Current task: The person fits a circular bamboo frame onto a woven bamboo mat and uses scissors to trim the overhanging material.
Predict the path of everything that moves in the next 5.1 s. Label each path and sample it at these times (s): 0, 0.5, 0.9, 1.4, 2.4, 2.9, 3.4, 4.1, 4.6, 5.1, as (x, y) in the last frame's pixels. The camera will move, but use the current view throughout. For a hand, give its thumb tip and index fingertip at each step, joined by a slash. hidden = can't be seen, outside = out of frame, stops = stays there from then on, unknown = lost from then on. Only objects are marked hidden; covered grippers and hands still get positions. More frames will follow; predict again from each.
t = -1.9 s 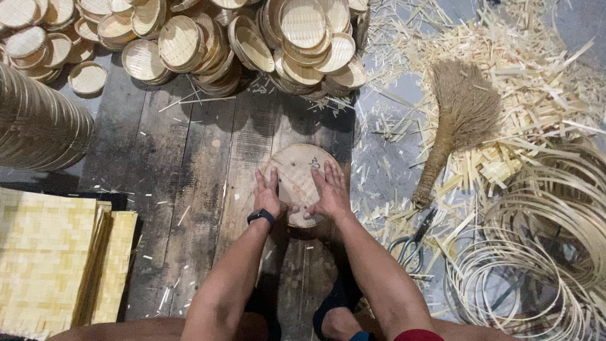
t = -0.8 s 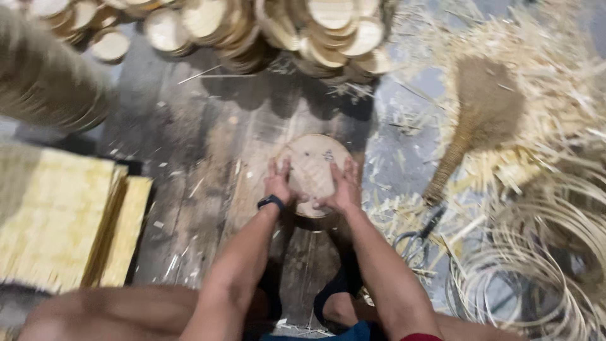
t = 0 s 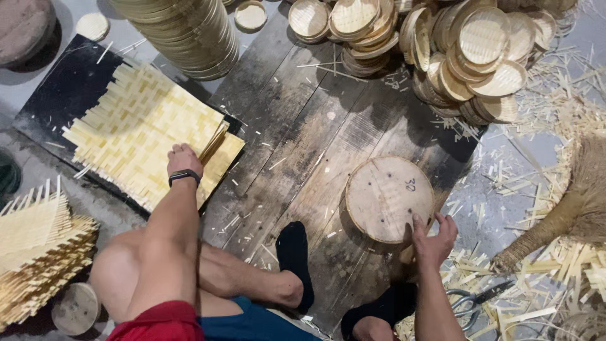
yellow woven bamboo mat: (147, 133) (170, 134) (373, 176) (393, 195) (390, 196) (386, 196) (382, 194) (387, 192) (397, 191) (398, 190)
pale woven bamboo mat: hidden hidden (288, 125) (288, 125) (245, 134) (220, 146) (213, 142) (177, 158) (205, 154) (205, 154)
pale woven bamboo mat: hidden hidden (239, 157) (239, 157) (239, 157) (239, 157) (236, 107) (204, 125) (242, 132) (242, 132)
left hand: (193, 155)/(184, 145) (230, 164)/(229, 161) (345, 225)/(363, 216) (359, 216)/(355, 206) (208, 171)/(210, 173) (319, 187)/(305, 169) (294, 158)/(300, 126) (249, 171)/(249, 147) (353, 174)/(344, 166) (350, 179)/(340, 173)
right hand: (416, 217)/(436, 215) (426, 225)/(435, 223) (450, 226)/(438, 223) (423, 228)/(425, 229) (420, 230)/(422, 232) (419, 228)/(422, 228) (415, 227)/(417, 227) (418, 225)/(422, 228) (423, 228)/(424, 229) (424, 225)/(425, 227)

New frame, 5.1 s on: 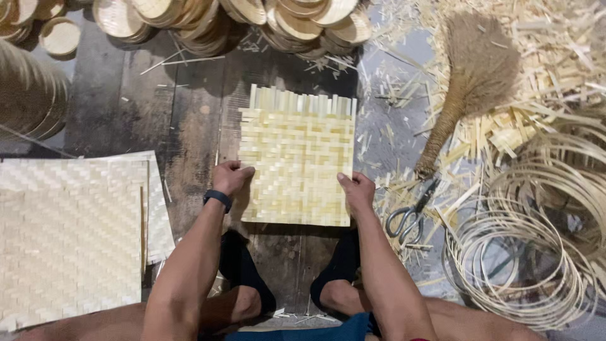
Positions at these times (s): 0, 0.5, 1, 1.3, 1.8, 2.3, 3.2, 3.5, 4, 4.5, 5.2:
yellow woven bamboo mat: (297, 158) (293, 151) (300, 136) (296, 131) (293, 150) stops
thin bamboo hoop: hidden hidden hidden hidden (458, 134) (336, 169) (323, 144) (302, 144) (293, 161) (293, 158) (294, 155)
left hand: (251, 170)/(242, 168) (294, 196)/(304, 170) (294, 199)/(307, 163) (290, 191)/(302, 160) (358, 157)/(358, 148) (271, 132)/(285, 143) (245, 131)/(252, 148) (237, 142)/(242, 135) (247, 158)/(241, 152) stops
right hand: (338, 176)/(342, 175) (334, 170)/(340, 177) (442, 220)/(446, 214) (483, 248)/(479, 246) (410, 196)/(411, 200) (405, 140)/(387, 151) (407, 138)/(399, 166) (363, 152)/(365, 145) (338, 162)/(341, 156) stops

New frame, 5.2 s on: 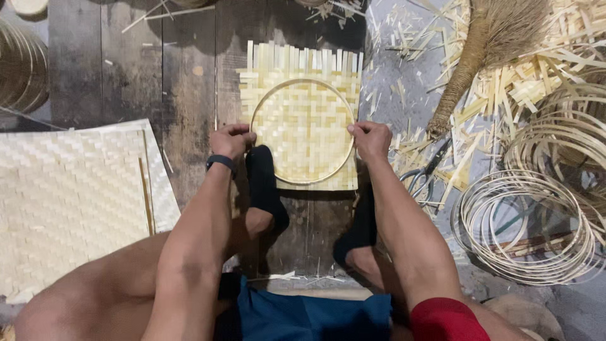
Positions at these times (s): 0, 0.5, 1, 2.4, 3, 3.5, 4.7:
yellow woven bamboo mat: (300, 119) (300, 119) (296, 117) (300, 137) (297, 141) (299, 132) (318, 121)
thin bamboo hoop: (302, 131) (295, 144) (297, 131) (299, 138) (298, 142) (300, 133) (319, 123)
left hand: (253, 138)/(250, 132) (249, 146)/(244, 138) (291, 80)/(291, 76) (297, 88)/(294, 94) (276, 91)/(271, 106) (270, 85)/(273, 93) (302, 140)/(300, 136)
right hand: (350, 131)/(354, 131) (342, 138)/(346, 132) (271, 179)/(275, 146) (331, 95)/(332, 100) (332, 100)/(330, 116) (305, 120)/(324, 96) (461, 157)/(460, 156)

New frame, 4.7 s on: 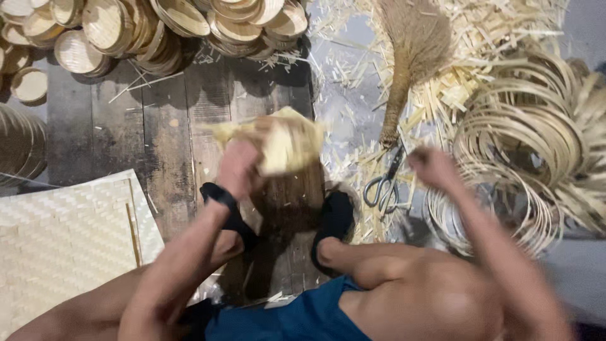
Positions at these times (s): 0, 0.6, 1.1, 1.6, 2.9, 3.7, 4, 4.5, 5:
round wooden mold: (275, 137) (268, 161) (262, 155) (265, 153) (278, 143) (283, 144) (282, 147) (280, 150) (279, 156)
yellow woven bamboo mat: (275, 144) (262, 157) (265, 152) (269, 151) (284, 140) (286, 142) (284, 145) (280, 153) (278, 160)
thin bamboo hoop: (276, 146) (268, 164) (263, 158) (265, 156) (277, 144) (281, 145) (281, 147) (279, 151) (279, 156)
metal scissors: (388, 182) (388, 182) (388, 182) (388, 182) (395, 188) (338, 151) (337, 143) (328, 136) (318, 129)
left hand: (264, 163)/(260, 159) (273, 177)/(236, 160) (251, 163)/(231, 136) (252, 158)/(236, 128) (300, 158)/(289, 131) (287, 162)/(298, 139) (289, 165)/(298, 142) (289, 167)/(301, 147) (288, 170)/(301, 157)
right hand: (408, 159)/(409, 158) (308, 161)/(302, 141) (276, 154)/(278, 127) (280, 153)/(276, 131) (389, 197)/(385, 197) (342, 159)/(355, 159) (340, 152)/(349, 143) (335, 145)/(342, 128) (328, 138)/(339, 132)

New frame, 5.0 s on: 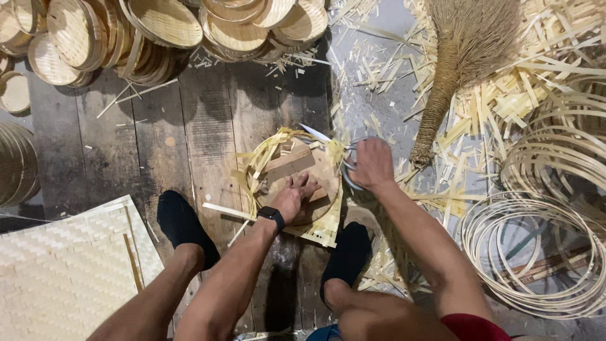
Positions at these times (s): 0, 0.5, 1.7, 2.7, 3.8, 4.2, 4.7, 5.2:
yellow woven bamboo mat: (293, 187) (288, 183) (281, 181) (279, 174) (282, 176) (284, 176) (289, 176) (291, 176)
metal scissors: (339, 152) (341, 159) (351, 171) (349, 164) (347, 164) (340, 159) (340, 161) (333, 157)
left hand: (304, 199)/(319, 184) (319, 152)/(275, 166) (324, 194)/(293, 164) (311, 201)/(307, 165) (296, 204)/(313, 189) (293, 203)/(314, 188) (309, 154)/(265, 170) (314, 171)/(268, 163)
right hand: (350, 162)/(364, 154) (354, 170)/(365, 155) (362, 170)/(369, 166) (358, 162)/(365, 152) (358, 164)/(365, 149) (349, 163)/(359, 151) (348, 164)/(356, 156) (349, 162)/(354, 156)

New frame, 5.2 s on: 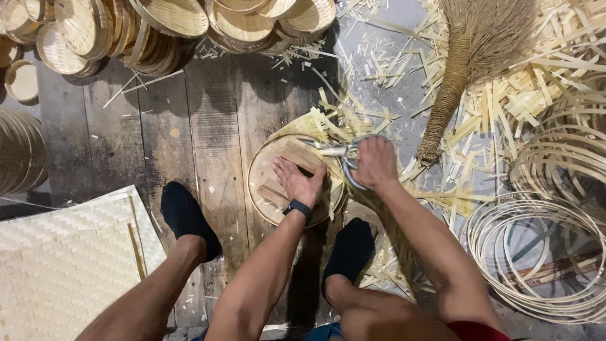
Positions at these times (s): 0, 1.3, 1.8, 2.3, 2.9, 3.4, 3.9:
round wooden mold: (296, 181) (295, 183) (296, 187) (297, 187) (302, 188) stops
thin bamboo hoop: (296, 181) (295, 183) (296, 187) (297, 187) (302, 188) stops
metal scissors: (345, 152) (352, 159) (351, 160) (352, 156) (401, 151) (406, 154) (406, 154)
left hand: (324, 166)/(279, 158) (320, 203)/(307, 161) (313, 213)/(317, 170) (314, 217)/(320, 175) (323, 147)/(324, 132) (325, 147)/(320, 142) (268, 167)/(264, 170)
right hand: (361, 158)/(366, 152) (358, 166)/(375, 154) (365, 163)/(374, 155) (372, 165)/(371, 158) (403, 178)/(414, 159) (348, 186)/(351, 187) (348, 199)/(350, 198)

